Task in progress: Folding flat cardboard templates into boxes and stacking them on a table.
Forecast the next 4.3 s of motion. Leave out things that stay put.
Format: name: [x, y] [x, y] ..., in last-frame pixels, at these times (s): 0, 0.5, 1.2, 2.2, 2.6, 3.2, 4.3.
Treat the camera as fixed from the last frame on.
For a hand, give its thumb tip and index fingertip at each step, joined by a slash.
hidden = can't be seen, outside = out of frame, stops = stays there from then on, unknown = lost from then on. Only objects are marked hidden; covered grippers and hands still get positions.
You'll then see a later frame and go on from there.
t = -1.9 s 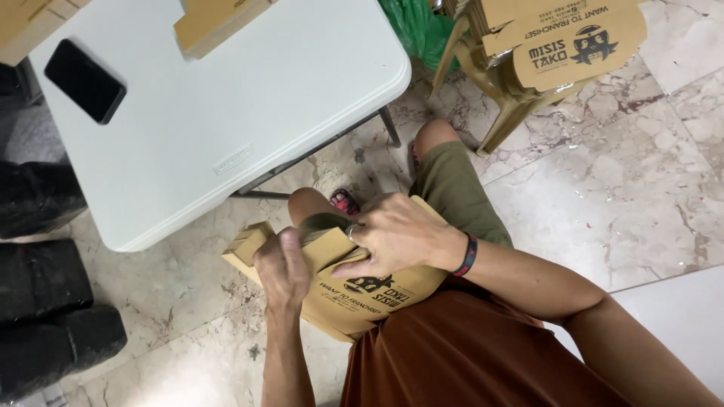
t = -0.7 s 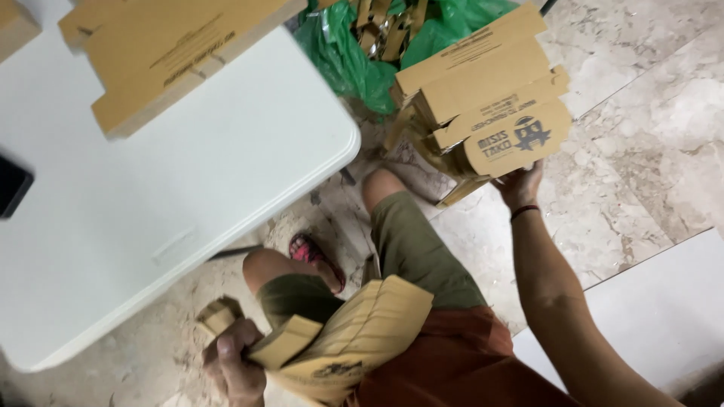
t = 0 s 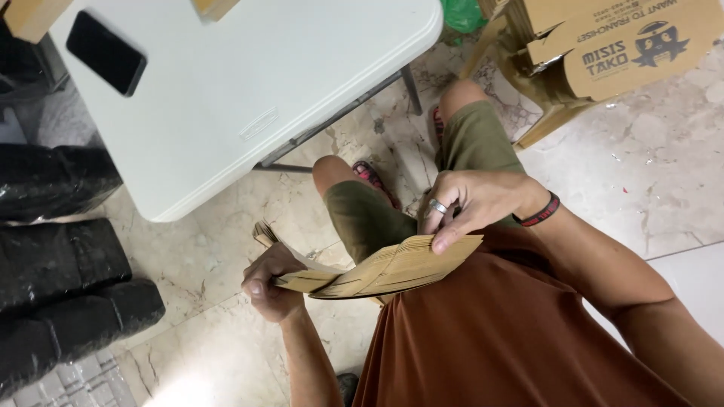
bundle of flat cardboard box templates: [368, 275] [367, 295] [361, 257] stops
left hand: [255, 284]/[300, 277] [250, 308]/[294, 299] [256, 275]/[291, 273] [256, 278]/[295, 273] [258, 282]/[295, 277] [258, 276]/[295, 274] [260, 275]/[294, 274]
right hand: [434, 254]/[420, 253] [425, 272]/[417, 271] [412, 244]/[389, 231] [420, 259]/[378, 228] [422, 251]/[382, 227] [414, 259]/[376, 233] [412, 260]/[376, 236]

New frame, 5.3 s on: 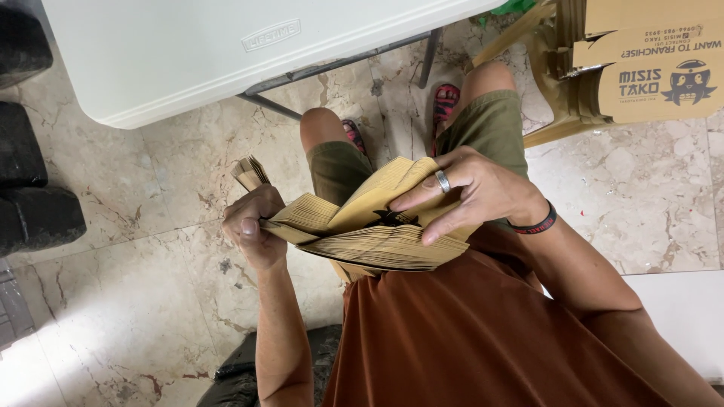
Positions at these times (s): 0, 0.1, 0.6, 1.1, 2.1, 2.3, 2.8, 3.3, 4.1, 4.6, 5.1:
right hand: [424, 247]/[397, 208] [426, 244]/[399, 207] [417, 197]/[394, 194] [418, 241]/[391, 198] [414, 196]/[386, 200] [420, 242]/[386, 203] [414, 241]/[390, 200] [414, 258]/[383, 205] [406, 233]/[384, 201] [409, 263]/[380, 208] [408, 246]/[381, 204]

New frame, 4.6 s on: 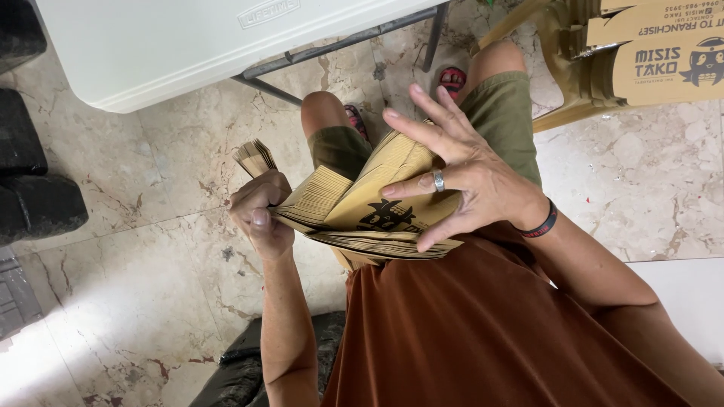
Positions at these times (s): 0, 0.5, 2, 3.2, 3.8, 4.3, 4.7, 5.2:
bundle of flat cardboard box templates: [364, 213] [365, 211] [358, 213] [355, 214] [354, 215] [354, 214] [376, 193] [321, 186]
left hand: [260, 209]/[276, 217] [259, 211]/[276, 217] [261, 213]/[276, 218] [265, 211]/[280, 217] [268, 216]/[280, 220] [269, 212]/[281, 217] [309, 139]/[310, 125] [344, 148]/[350, 138]
right hand: [414, 251]/[385, 195] [414, 233]/[386, 191] [402, 197]/[371, 199] [399, 222]/[367, 209] [401, 254]/[371, 207] [384, 208]/[381, 199] [406, 222]/[403, 205] [611, 195]/[589, 166]

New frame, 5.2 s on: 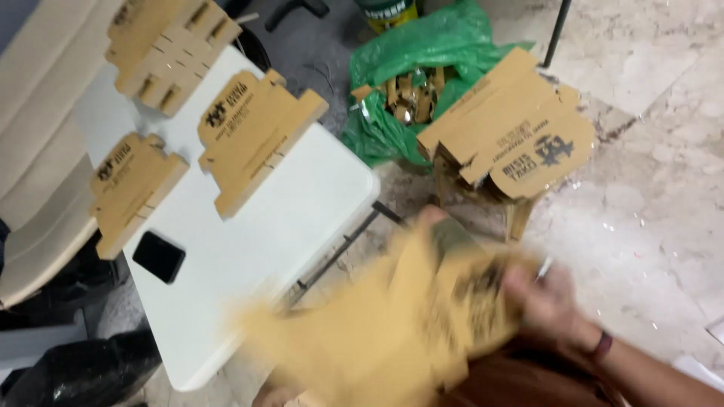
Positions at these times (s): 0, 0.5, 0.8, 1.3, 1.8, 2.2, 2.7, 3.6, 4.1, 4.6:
bundle of flat cardboard box templates: [334, 367] [393, 330] [406, 335] [378, 356] [395, 332] [412, 326] [246, 169] [260, 168] [185, 94] [229, 108]
loose flat cardboard box template: [441, 305] [503, 118] [506, 119] [509, 133] stops
left hand: [336, 331]/[343, 319] [349, 334]/[333, 296] [364, 336]/[360, 296] [397, 352]/[373, 303] [359, 392]/[324, 375] [332, 389]/[348, 363] [211, 261]/[175, 237] [246, 252]/[211, 231] [155, 161]/[154, 145] [193, 147]/[194, 140]
right hand: [511, 274]/[491, 260] [549, 150]/[545, 158] [554, 145]/[560, 158] [394, 392]/[313, 322] [353, 380]/[365, 333] [377, 340]/[368, 325] [286, 121]/[274, 95] [307, 138]/[290, 92] [213, 30]/[232, 2] [242, 51]/[245, 44]

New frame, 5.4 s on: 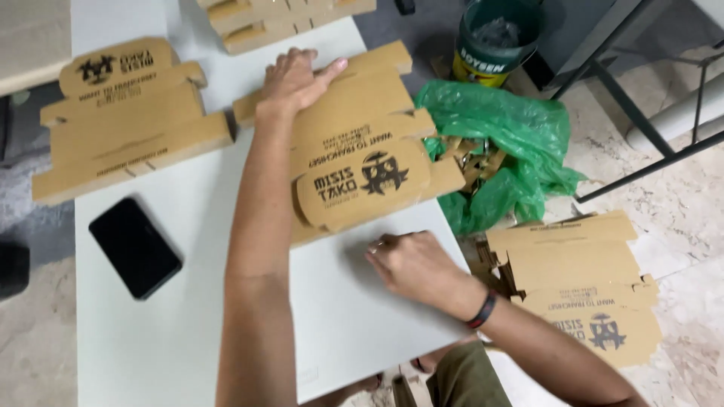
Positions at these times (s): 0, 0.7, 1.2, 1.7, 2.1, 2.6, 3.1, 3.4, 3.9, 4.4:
bundle of flat cardboard box templates: [351, 141] [333, 146] [331, 132] stops
second bundle of flat cardboard box templates: hidden hidden hidden [570, 278] [566, 280] [596, 308] [579, 290] [577, 293] [580, 294] [581, 288]
left hand: [345, 65]/[316, 65] [358, 53]/[322, 74] [370, 51]/[331, 41] [559, 363]/[529, 303] [543, 319]/[500, 291] [579, 342]/[513, 307] [581, 342]/[514, 306] [582, 343]/[518, 308] [589, 352]/[521, 312] [572, 330]/[520, 301]
right hand: [371, 251]/[383, 255] [364, 250]/[363, 253] [374, 246]/[379, 254] [630, 318]/[655, 319] [604, 308]/[608, 313] unknown

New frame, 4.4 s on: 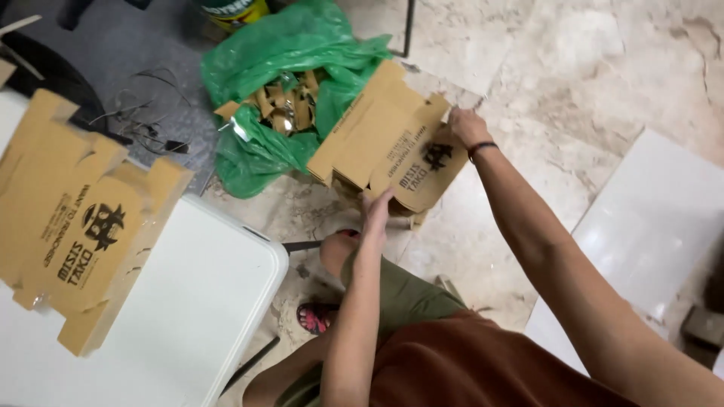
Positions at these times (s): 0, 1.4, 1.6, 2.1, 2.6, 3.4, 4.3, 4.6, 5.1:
second bundle of flat cardboard box templates: [390, 141] [392, 137] [398, 143] [396, 314] [272, 378] [78, 388] outside outside outside
left hand: [397, 180]/[366, 185] [365, 189]/[349, 193] [359, 252]/[307, 225] [348, 346]/[332, 323] outside/[317, 375] outside outside outside outside
right hand: [449, 121]/[451, 126] [425, 143]/[432, 143] [456, 166]/[460, 159] [405, 316]/[433, 304] outside/[276, 388] outside outside outside outside

